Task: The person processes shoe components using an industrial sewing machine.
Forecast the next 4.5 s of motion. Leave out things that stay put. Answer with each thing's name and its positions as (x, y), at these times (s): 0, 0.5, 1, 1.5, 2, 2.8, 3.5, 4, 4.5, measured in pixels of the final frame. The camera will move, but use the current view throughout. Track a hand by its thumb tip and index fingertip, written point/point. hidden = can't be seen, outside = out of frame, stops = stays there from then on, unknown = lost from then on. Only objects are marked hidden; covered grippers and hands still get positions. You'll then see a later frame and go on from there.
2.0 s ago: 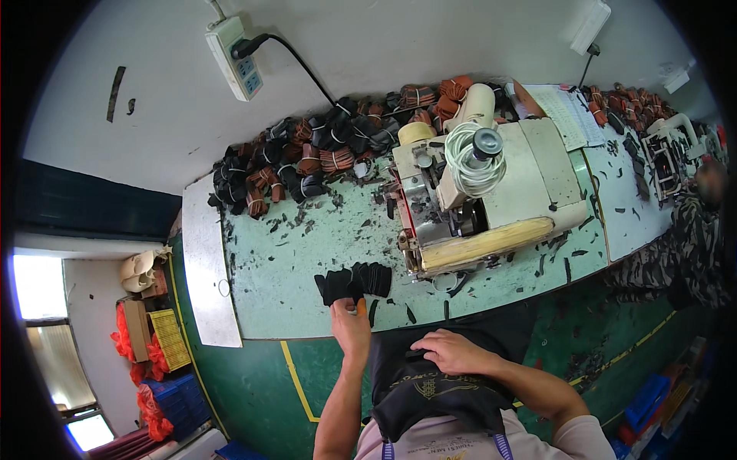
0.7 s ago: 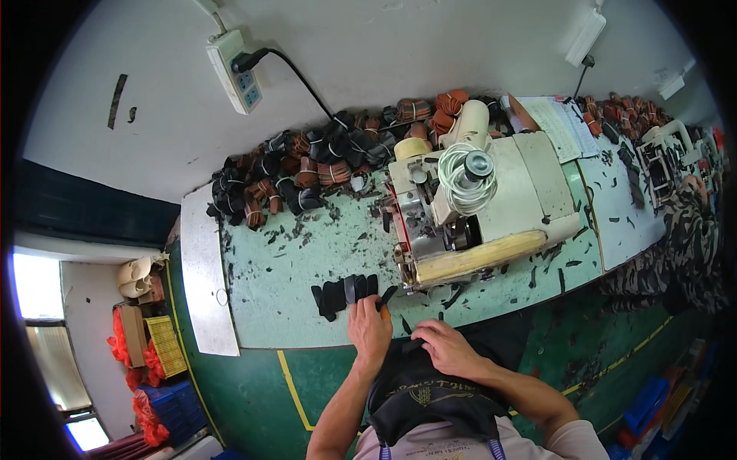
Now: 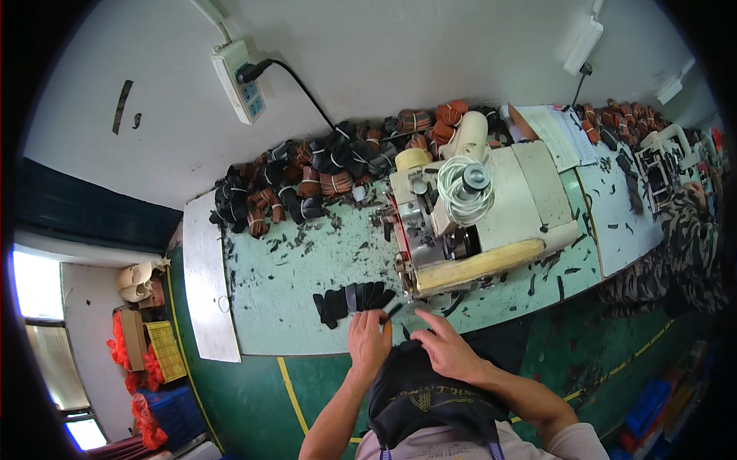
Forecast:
stack of black leather pieces: (390, 312) (435, 384) (432, 348) (421, 284) (419, 278) (418, 279) (415, 281) stops
left hand: (386, 323)/(382, 317) (422, 392)/(428, 367) (427, 362)/(434, 337) (413, 281)/(417, 277) (418, 261)/(420, 265) (420, 263)/(419, 264) (415, 269)/(416, 267) (424, 261)/(416, 257) (417, 265)/(413, 261)
right hand: (426, 346)/(415, 335) (437, 391)/(432, 374) (442, 351)/(442, 338) (443, 278)/(445, 283) (468, 259)/(466, 240) (473, 266)/(464, 248) (477, 263)/(468, 251) (469, 268)/(461, 257) (474, 271)/(465, 260)

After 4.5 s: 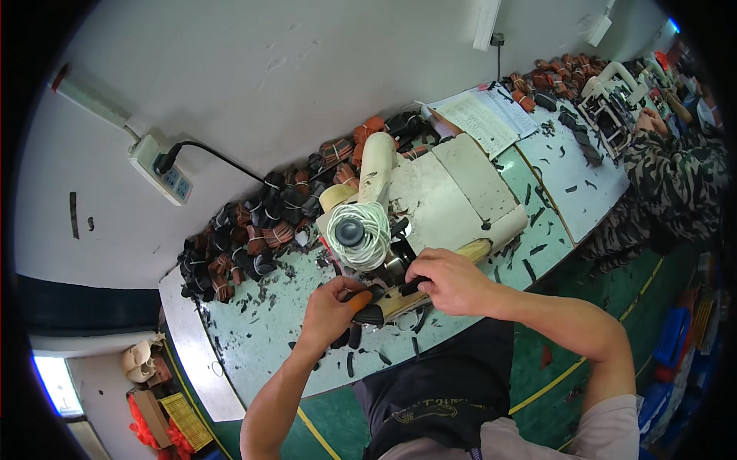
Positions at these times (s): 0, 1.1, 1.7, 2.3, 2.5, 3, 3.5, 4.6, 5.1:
stack of black leather pieces: (370, 312) (373, 306) (369, 310) (376, 300) (417, 285) (417, 280) (415, 281) (456, 199) (456, 201)
left hand: (368, 296)/(365, 292) (366, 303)/(368, 295) (374, 294)/(362, 297) (363, 298)/(364, 295) (364, 299)/(362, 299) (364, 295)/(362, 298) (369, 292)/(367, 290) (292, 239)/(272, 219) (326, 222)/(307, 196)
right hand: (425, 287)/(413, 278) (433, 271)/(417, 254) (424, 292)/(412, 283) (424, 285)/(415, 271) (422, 289)/(411, 278) (420, 286)/(409, 274) (417, 284)/(408, 269) (466, 210)/(458, 189) (467, 215)/(459, 189)

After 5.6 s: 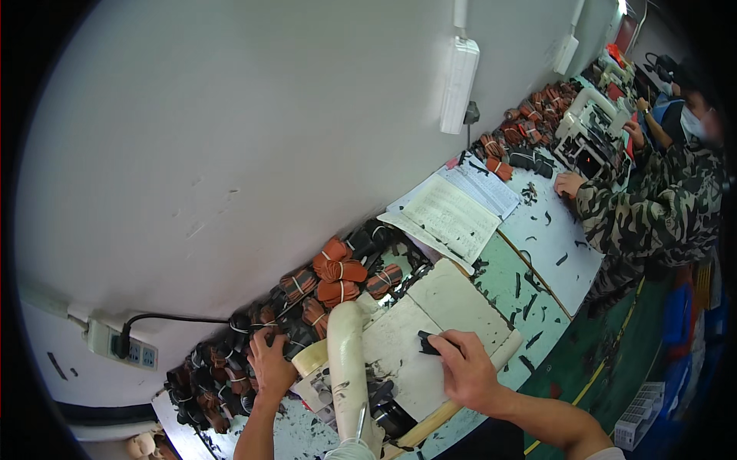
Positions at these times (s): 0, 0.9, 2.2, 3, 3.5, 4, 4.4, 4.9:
tied black leather bundle: hidden (387, 250) (350, 235) (381, 262) stops
tied black leather bundle: hidden hidden hidden (338, 250) (344, 262) (345, 260) (345, 263) (345, 267)
left hand: (295, 358)/(283, 341) (383, 273)/(376, 245) (335, 260)/(329, 243) (340, 268)/(342, 261) (316, 265)/(319, 253) (320, 262)/(323, 251) (339, 244)/(343, 235) (350, 249)/(356, 238)

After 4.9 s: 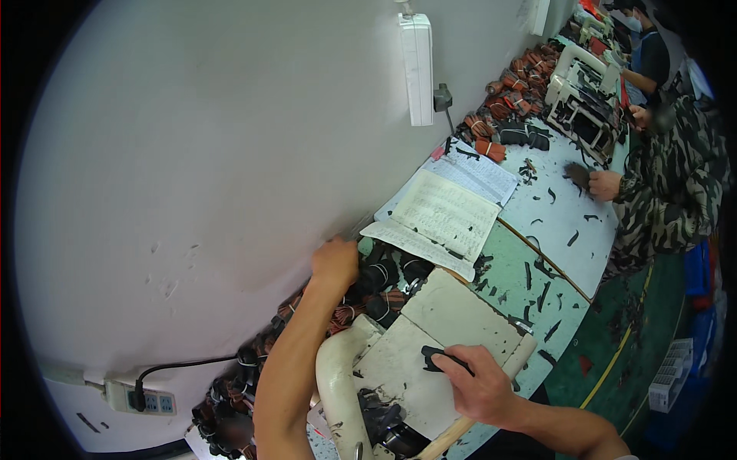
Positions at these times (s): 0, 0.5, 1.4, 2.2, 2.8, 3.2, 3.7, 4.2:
tied black leather bundle: (340, 256) (327, 255) (316, 285) (308, 292) (301, 287) (310, 328) (396, 242) hidden
left hand: (346, 264)/(350, 251) (308, 272)/(305, 265) (301, 310)/(287, 303) (295, 308)/(282, 301) (286, 297)/(282, 290) (289, 308)/(285, 313) (327, 297)/(332, 284) (389, 240)/(375, 215)

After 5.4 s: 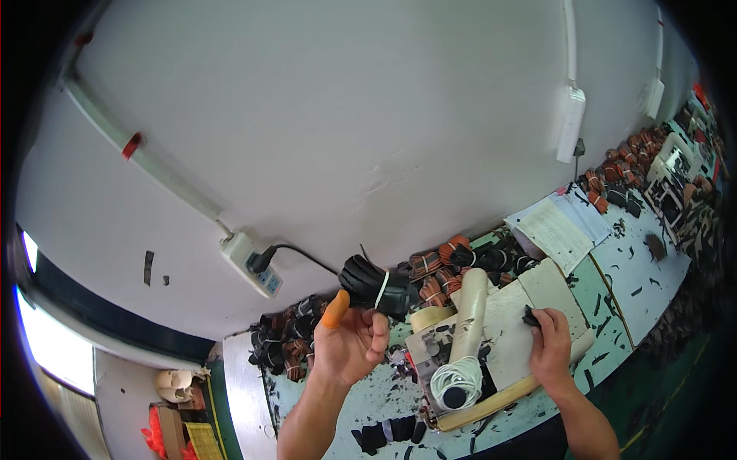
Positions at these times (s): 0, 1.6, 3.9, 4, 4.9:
stack of black leather pieces: (531, 316) (536, 315) hidden (532, 317) (535, 364)
tied black leather bundle: (378, 287) (363, 321) (408, 275) (408, 274) (433, 269)
left hand: (327, 289)/(374, 301) (329, 315)/(358, 352) (379, 265)/(418, 266) (379, 265)/(417, 266) (382, 392)/(382, 381)

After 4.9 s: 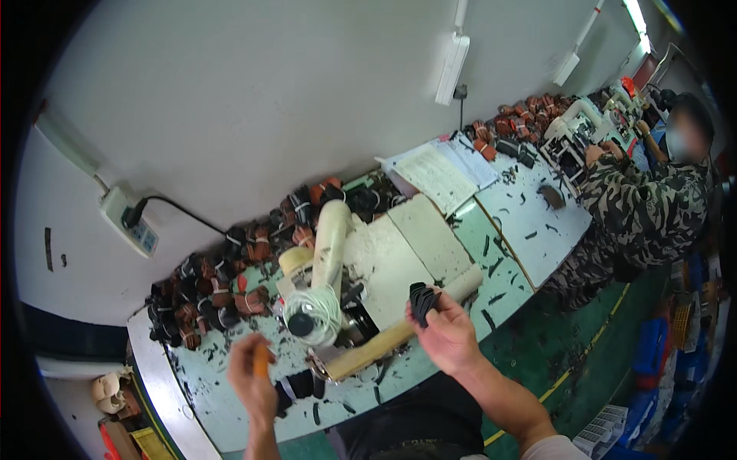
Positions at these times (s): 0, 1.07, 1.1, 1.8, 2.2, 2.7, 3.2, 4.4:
stack of black leather pieces: (423, 302) (356, 375) (352, 372) (344, 360) (335, 363) (336, 366) (344, 360) (344, 360)
left hand: (267, 343)/(265, 331) (348, 381)/(353, 363) (345, 378)/(349, 363) (344, 345)/(346, 348) (334, 351)/(337, 354) (336, 351)/(340, 353) stops
right hand: (429, 312)/(420, 286) (353, 391)/(339, 402) (356, 391)/(344, 402) (376, 340)/(371, 323) (382, 342)/(376, 338) (384, 338)/(379, 331) (382, 339)/(374, 329) (382, 340)/(372, 329)

